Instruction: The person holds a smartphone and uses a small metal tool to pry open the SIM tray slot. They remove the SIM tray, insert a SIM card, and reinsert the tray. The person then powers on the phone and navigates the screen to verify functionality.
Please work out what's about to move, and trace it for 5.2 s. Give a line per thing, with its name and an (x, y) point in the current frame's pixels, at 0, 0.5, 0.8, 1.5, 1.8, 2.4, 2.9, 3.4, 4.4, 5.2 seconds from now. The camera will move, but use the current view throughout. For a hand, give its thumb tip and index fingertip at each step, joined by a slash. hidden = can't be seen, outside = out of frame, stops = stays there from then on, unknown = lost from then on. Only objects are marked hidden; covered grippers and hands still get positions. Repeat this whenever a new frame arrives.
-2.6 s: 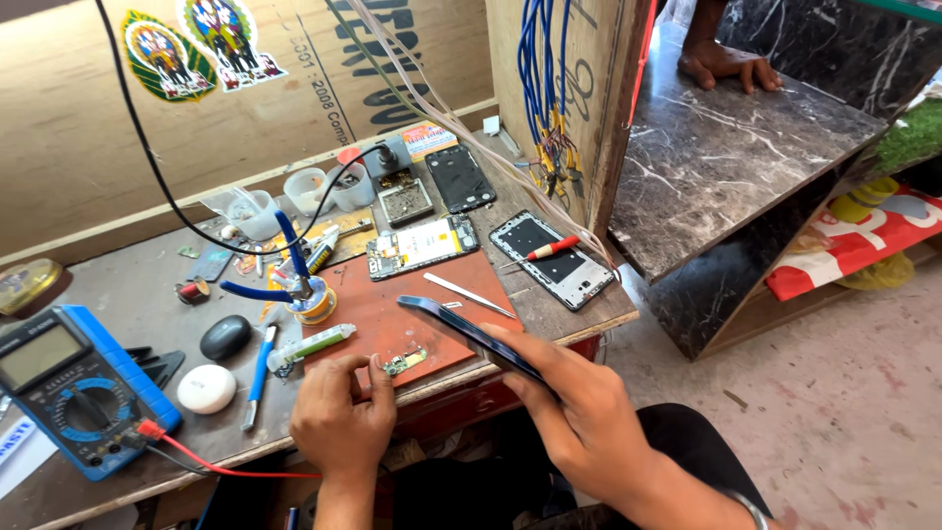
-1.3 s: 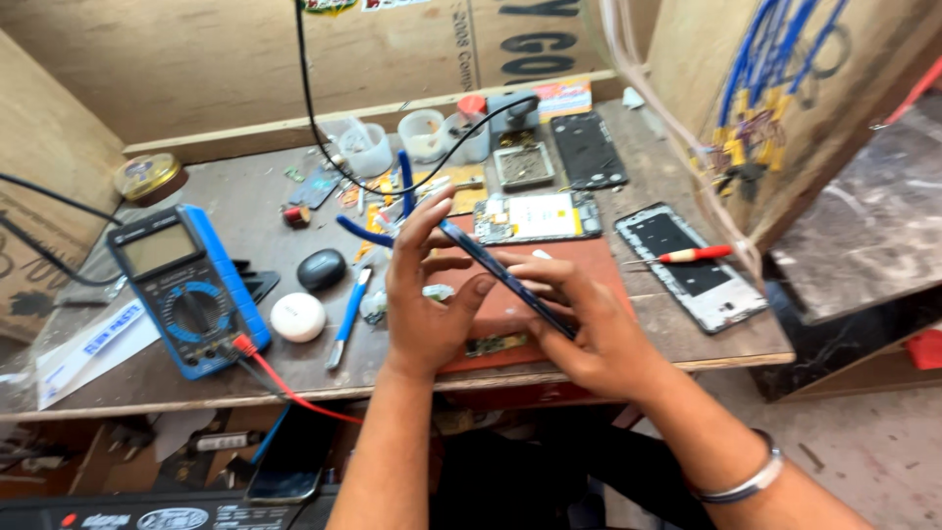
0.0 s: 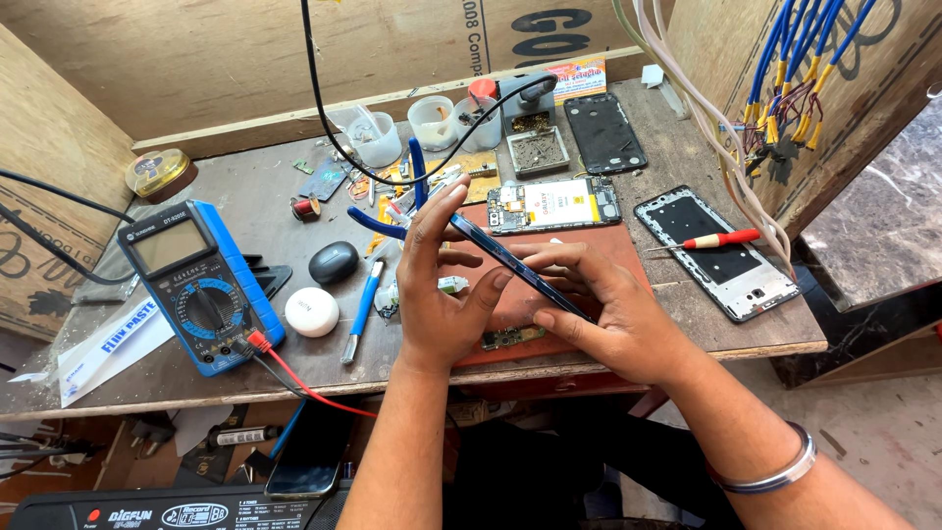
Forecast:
dark blue smartphone: (520, 268) (528, 266) (534, 263) (540, 274) (538, 275) (509, 294) (501, 293) (508, 290) (526, 291) (527, 289)
left hand: (513, 270)/(456, 187) (525, 268)/(468, 186) (533, 265)/(477, 184) (540, 278)/(480, 196) (533, 277)/(473, 229) (515, 292)/(451, 256) (522, 296)/(446, 253) (526, 295)/(451, 252) (532, 304)/(468, 254) (539, 307)/(469, 258)
right hand: (539, 320)/(527, 268) (548, 316)/(535, 263) (555, 315)/(543, 259) (561, 324)/(547, 269) (566, 308)/(550, 273) (545, 274)/(548, 235) (535, 279)/(547, 258) (534, 271)/(562, 264) (558, 291)/(593, 288) (544, 302)/(578, 306)

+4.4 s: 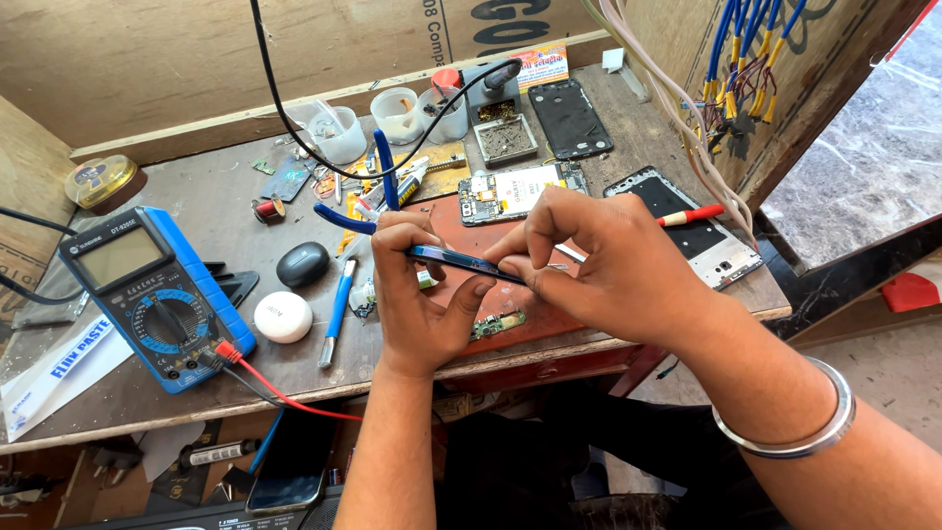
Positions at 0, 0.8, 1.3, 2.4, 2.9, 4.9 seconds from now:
left hand: (496, 281)/(430, 239) (503, 284)/(431, 243) (504, 283)/(431, 240) (517, 291)/(440, 251) (517, 284)/(440, 250) (458, 247)/(440, 214)
right hand: (519, 266)/(552, 259) (506, 277)/(538, 277) (515, 272)/(550, 258) (519, 279)/(544, 260) (517, 290)/(531, 267) outside

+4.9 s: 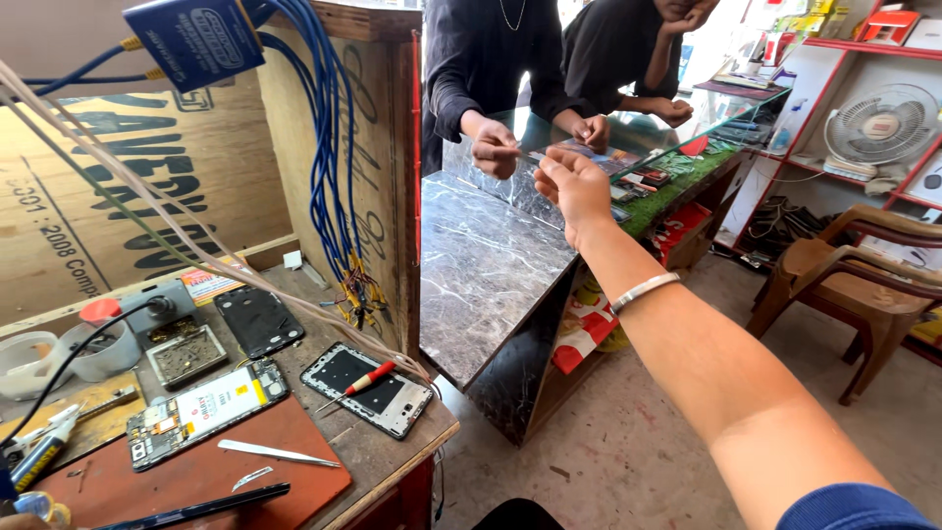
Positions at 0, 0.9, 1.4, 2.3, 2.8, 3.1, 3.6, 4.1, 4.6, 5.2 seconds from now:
dark blue smartphone: (194, 509) (149, 519) (163, 502) stops
left hand: (122, 503)/(84, 474) (138, 524)/(27, 523) (149, 518)/(35, 520) (147, 516)/(38, 521) (147, 516)/(38, 521) (147, 516)/(38, 521) (149, 515)/(37, 522) (149, 514)/(36, 521) (148, 516)/(34, 515) (150, 518)/(45, 516)
right hand: (543, 152)/(542, 147) (484, 313)/(481, 300) (335, 416)/(331, 401) (327, 431)/(324, 413) stops

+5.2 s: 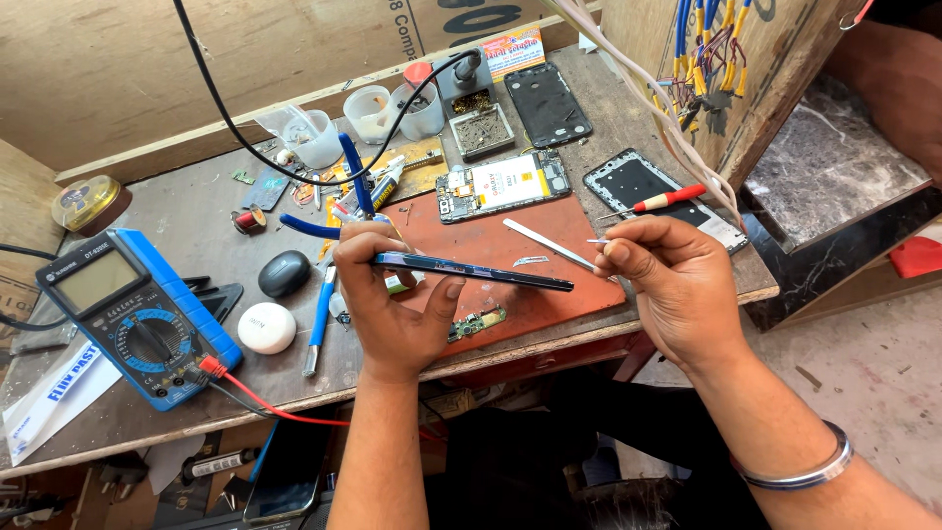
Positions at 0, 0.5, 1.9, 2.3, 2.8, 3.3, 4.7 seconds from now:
small thin metal piece: (598, 241) (600, 242) (615, 243) (679, 397) (726, 480) (717, 469) (694, 461)
right hand: (621, 251)/(615, 235) (622, 247)/(614, 234) (651, 247)/(643, 251) (728, 413)/(701, 389) (788, 517)/(755, 459) (787, 504)/(742, 446) (741, 494)/(727, 446)

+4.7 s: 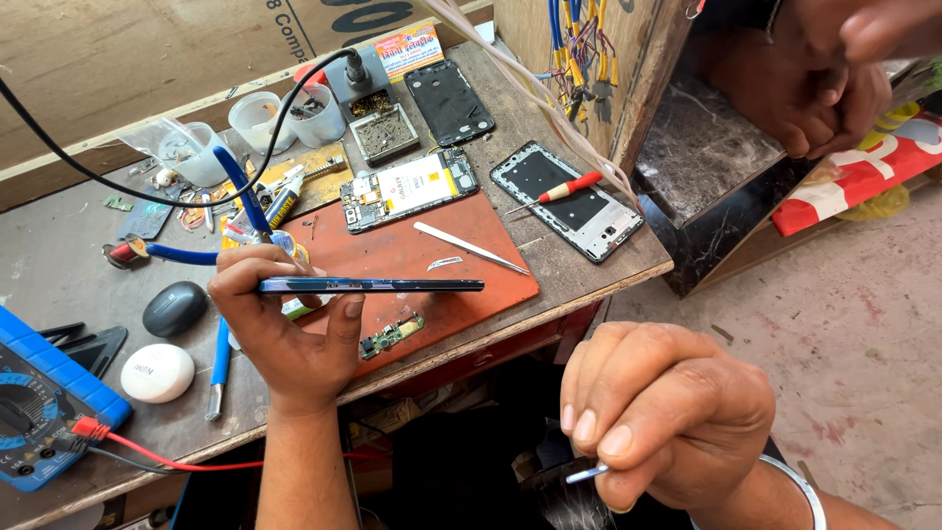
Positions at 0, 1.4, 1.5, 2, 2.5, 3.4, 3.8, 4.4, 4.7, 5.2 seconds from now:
dark blue smartphone: (371, 286) (367, 292) (358, 292) (349, 293) (348, 293) (341, 283) stops
left hand: (362, 300)/(284, 276) (366, 302)/(286, 273) (363, 301)/(286, 270) (351, 302)/(290, 273) (350, 303)/(289, 272) (348, 274)/(278, 249) (333, 275)/(255, 250) (328, 269)/(311, 251) (327, 267)/(313, 252) (318, 268)/(278, 242)
right hand: (629, 503)/(616, 452) (382, 305)/(377, 285) (372, 304)/(367, 286) (363, 308)/(361, 288) (357, 309)/(364, 286) (361, 284)/(340, 263) (358, 285)/(332, 264) (354, 278)/(351, 235) (355, 277)/(339, 252) (355, 272)/(333, 253)

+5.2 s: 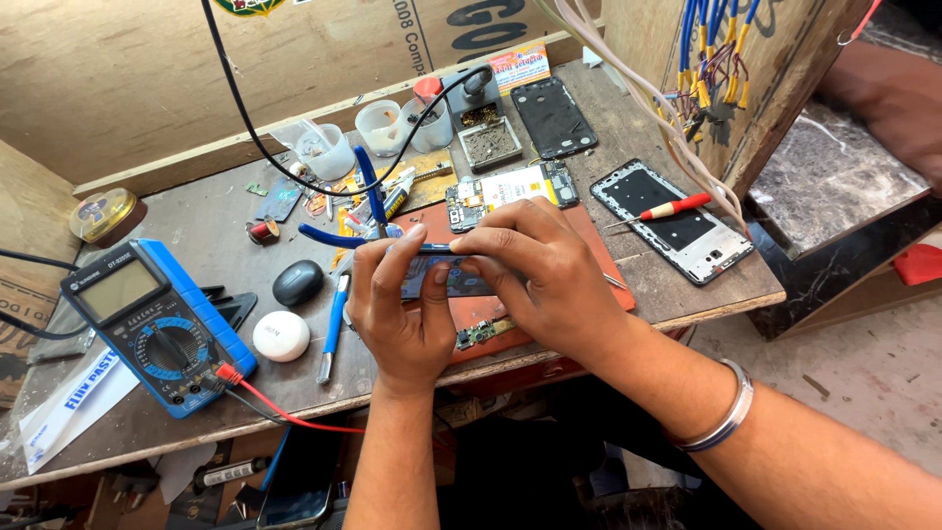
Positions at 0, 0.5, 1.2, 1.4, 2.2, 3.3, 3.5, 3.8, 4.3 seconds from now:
left hand: (444, 257)/(417, 229) (449, 260)/(424, 232) (447, 259)/(421, 230) (440, 268)/(422, 231) (436, 277)/(417, 227) stops
right hand: (474, 264)/(460, 244) (473, 272)/(472, 239) (468, 270)/(469, 226) (471, 270)/(467, 231) (474, 273)/(447, 245) (470, 272)/(459, 231) (471, 270)/(456, 234) (472, 270)/(465, 238) (469, 270)/(465, 245)

